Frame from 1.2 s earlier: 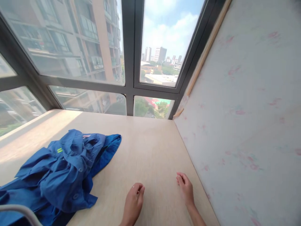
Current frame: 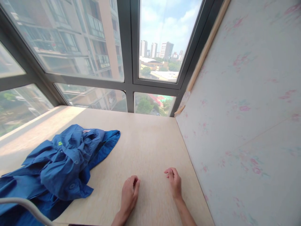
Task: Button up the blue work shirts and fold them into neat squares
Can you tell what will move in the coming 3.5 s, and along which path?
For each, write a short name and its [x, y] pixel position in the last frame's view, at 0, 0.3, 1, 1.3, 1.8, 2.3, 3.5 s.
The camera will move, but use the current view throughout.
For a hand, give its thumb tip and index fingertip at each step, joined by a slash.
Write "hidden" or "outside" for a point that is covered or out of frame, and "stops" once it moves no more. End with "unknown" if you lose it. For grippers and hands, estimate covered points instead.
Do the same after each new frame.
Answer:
right hand: [170, 169]/[167, 173] [164, 171]/[163, 177] stops

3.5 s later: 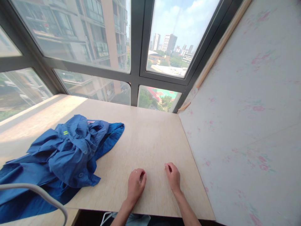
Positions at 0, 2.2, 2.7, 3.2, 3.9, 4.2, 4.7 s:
periwinkle blue work shirt: [71, 153] [154, 184] [152, 169] [155, 162] [159, 154] [161, 155] [138, 145]
bright teal-blue work shirt: [38, 177] [38, 177] [38, 177] [58, 164] outside stops
left hand: [144, 174]/[145, 176] [214, 177]/[204, 160] [141, 138]/[147, 134] [107, 148]/[106, 144] [140, 149]/[137, 131] [136, 145]/[140, 144] [81, 119]/[87, 109]

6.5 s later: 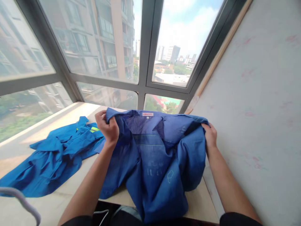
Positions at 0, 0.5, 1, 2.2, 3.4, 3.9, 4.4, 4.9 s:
periwinkle blue work shirt: [153, 157] [149, 167] [152, 170] [143, 174] [136, 165] [138, 167] [137, 169] [145, 166]
left hand: [112, 115]/[108, 111] [129, 157]/[121, 147] [123, 158]/[119, 148] [136, 162]/[136, 165] [127, 143]/[123, 139] [140, 144]/[141, 146] [126, 150]/[127, 152] [130, 152]/[131, 154]
right hand: [201, 123]/[201, 123] [178, 159]/[176, 156] [182, 145]/[180, 144] [173, 163]/[169, 158] [159, 142]/[160, 144] [159, 153]/[158, 150] [151, 151]/[154, 155] [175, 137]/[179, 138]

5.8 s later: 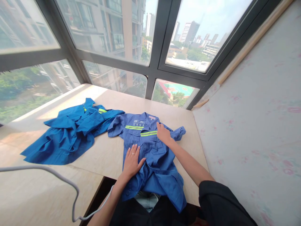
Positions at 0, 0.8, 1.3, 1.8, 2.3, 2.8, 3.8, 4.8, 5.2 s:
periwinkle blue work shirt: [150, 153] [149, 149] [148, 150] [149, 151] [150, 151] [148, 147] [148, 146] [147, 150] [147, 150]
left hand: [144, 159]/[140, 147] [143, 158]/[141, 146] [143, 156]/[139, 145] [125, 150]/[125, 151] [135, 167]/[130, 169] [121, 161]/[119, 166] [136, 172]/[133, 156] [124, 183]/[127, 186] [143, 190]/[135, 160]
right hand: [159, 131]/[157, 123] [158, 118]/[159, 113] [161, 156]/[157, 146] [171, 154]/[170, 151] [164, 156]/[167, 158] [179, 153]/[179, 154] [162, 163]/[160, 161] [166, 161]/[166, 154] [163, 161]/[163, 154]

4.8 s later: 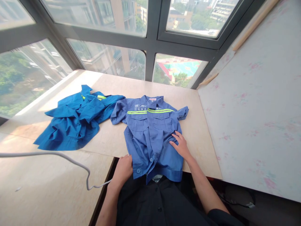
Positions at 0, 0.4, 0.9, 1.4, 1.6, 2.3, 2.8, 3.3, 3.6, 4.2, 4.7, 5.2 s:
periwinkle blue work shirt: [152, 132] [152, 132] [151, 132] [152, 133] [152, 134] [156, 135] [156, 135] [152, 132] [150, 133] [152, 133] [151, 128] [149, 123]
left hand: [133, 161]/[136, 163] [151, 166]/[140, 141] [147, 155]/[152, 149] [147, 170]/[154, 169] [139, 174]/[148, 172] [138, 152]/[133, 139] [138, 134]/[131, 126] [111, 147]/[113, 151] [115, 170]/[119, 170] [124, 168]/[124, 168] [122, 144]/[121, 145] [115, 155]/[112, 158]
right hand: [171, 141]/[171, 135] [168, 141]/[168, 135] [158, 134]/[156, 128] [139, 131]/[141, 123] [146, 121]/[148, 117] [154, 122]/[149, 112] [153, 121]/[152, 112] [153, 120]/[152, 112] [155, 120]/[152, 112] [155, 117]/[154, 108] [156, 108]/[157, 101] [162, 99]/[160, 99]

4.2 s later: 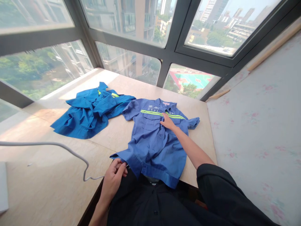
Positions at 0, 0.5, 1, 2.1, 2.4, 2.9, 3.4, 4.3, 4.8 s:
periwinkle blue work shirt: [157, 136] [157, 131] [155, 126] [161, 121] [162, 122] [162, 124] [163, 124] [162, 125] [158, 125]
left hand: [127, 163]/[127, 164] [128, 141]/[126, 141] [120, 150]/[116, 153] [155, 149]/[154, 159] [156, 154]/[156, 164] [140, 143]/[139, 138] [137, 140]/[135, 136] [142, 112]/[142, 114] [133, 108]/[129, 105]
right hand: [161, 121]/[161, 113] [163, 113]/[165, 106] [170, 105]/[168, 105] [173, 159]/[172, 150] [183, 153]/[180, 150] [170, 155]/[167, 146] [165, 150]/[162, 150] [172, 153]/[170, 151] [172, 153]/[170, 151]

